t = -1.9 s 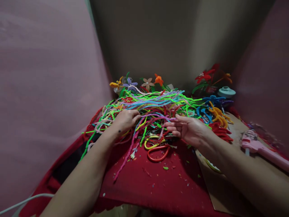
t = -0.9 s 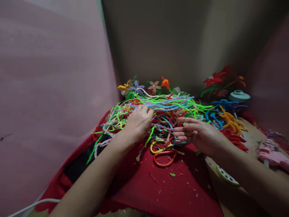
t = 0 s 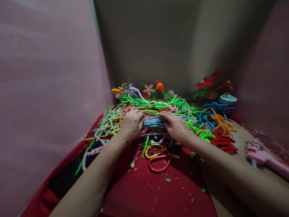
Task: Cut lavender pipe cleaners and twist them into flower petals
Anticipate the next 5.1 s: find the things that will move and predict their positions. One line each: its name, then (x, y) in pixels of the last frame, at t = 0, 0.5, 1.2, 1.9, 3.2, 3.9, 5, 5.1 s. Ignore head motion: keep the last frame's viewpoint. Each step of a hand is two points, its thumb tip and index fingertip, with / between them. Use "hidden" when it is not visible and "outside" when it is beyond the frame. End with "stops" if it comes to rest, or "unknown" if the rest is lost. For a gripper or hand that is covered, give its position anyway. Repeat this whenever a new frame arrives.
lavender pipe cleaner: hidden (149, 116) (134, 79) (205, 134) (203, 131) (196, 133) (198, 129) (198, 129)
left hand: (145, 118)/(145, 120) (145, 120)/(145, 122) (121, 101)/(119, 98) (179, 140)/(175, 142) (177, 138)/(175, 141) (180, 141)/(177, 142) (158, 147)/(154, 152) (155, 143)/(152, 148)
right hand: (167, 123)/(157, 115) (163, 120)/(156, 116) (163, 121)/(155, 116) (187, 138)/(183, 143) (194, 132)/(192, 131) (185, 137)/(184, 137) (195, 130)/(196, 131) (195, 130)/(196, 131)

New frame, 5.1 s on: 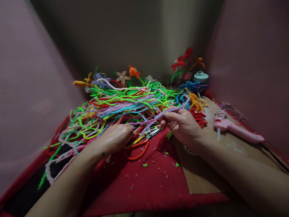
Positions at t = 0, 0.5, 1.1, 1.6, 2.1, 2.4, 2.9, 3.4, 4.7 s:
lavender pipe cleaner: (166, 112) (165, 113) (166, 112) (168, 110) (165, 118) (166, 121) (178, 108) (191, 101) (178, 105)
pliers with red and yellow handles: (139, 145) (139, 145) (146, 143) (137, 126) (141, 126) (141, 127) (130, 133) (139, 132) (144, 133)
left hand: (131, 134)/(128, 140) (131, 127)/(131, 130) (141, 141)/(142, 138) (142, 133)/(144, 125) (151, 133)/(144, 118) (152, 133)/(145, 119) (141, 134)/(139, 131) (135, 136)/(139, 132) (141, 137)/(145, 128)
right hand: (163, 113)/(164, 115) (163, 114)/(163, 114) (164, 113)/(165, 114) (165, 113)/(166, 113) (155, 123)/(156, 124) (153, 128)/(154, 128) (161, 114)/(162, 114) (164, 109)/(166, 108) (163, 112)/(165, 112)

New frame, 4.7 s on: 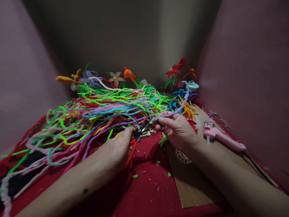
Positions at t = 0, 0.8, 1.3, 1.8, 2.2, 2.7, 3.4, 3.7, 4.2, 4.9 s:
lavender pipe cleaner: (173, 113) (170, 115) (170, 115) (169, 115) (171, 115) (168, 116) (161, 124) (155, 131) (153, 132) (163, 119)
pliers with red and yellow handles: (136, 140) (136, 143) (136, 142) (136, 141) (136, 141) (136, 141) (130, 127) (134, 133) (134, 133) (134, 141)
left hand: (132, 145)/(137, 134) (133, 150)/(140, 140) unknown
right hand: (158, 118)/(160, 118) (157, 120)/(159, 120) (157, 120)/(159, 120) (157, 120)/(159, 121) (157, 118)/(158, 120) (155, 121)/(156, 123) (150, 131)/(152, 134) (145, 138)/(146, 143) (144, 139)/(145, 142) (155, 122)/(154, 124)

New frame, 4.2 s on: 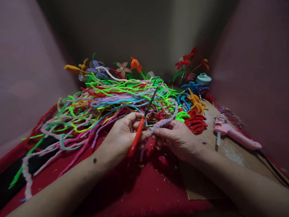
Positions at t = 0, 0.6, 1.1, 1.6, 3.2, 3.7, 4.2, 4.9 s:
lavender pipe cleaner: (163, 124) (174, 110) stops
pliers with red and yellow handles: (142, 123) (140, 132) (142, 133) (142, 133) hidden (143, 133) stops
left hand: (158, 132)/(147, 121) (137, 133)/(139, 130) (135, 138)/(141, 128) (136, 136)/(140, 130) unknown
right hand: (152, 130)/(153, 133) (165, 113)/(163, 115) stops

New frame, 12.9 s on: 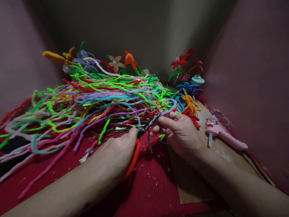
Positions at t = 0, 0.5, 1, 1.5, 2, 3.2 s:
lavender pipe cleaner: (160, 116) (157, 117) (150, 131) (158, 126) (155, 122) (156, 130)
pliers with red and yellow handles: (138, 139) (133, 129) (131, 129) (127, 125) stops
left hand: (132, 151)/(138, 138) (142, 138)/(140, 130) (152, 146)/(150, 130) (146, 137)/(144, 133) (143, 138)/(141, 123) (147, 133)/(143, 128)
right hand: (157, 117)/(158, 120) (155, 121)/(155, 123) (151, 125)/(150, 130) (157, 116)/(159, 123) (162, 111)/(162, 116) (167, 107)/(163, 107)

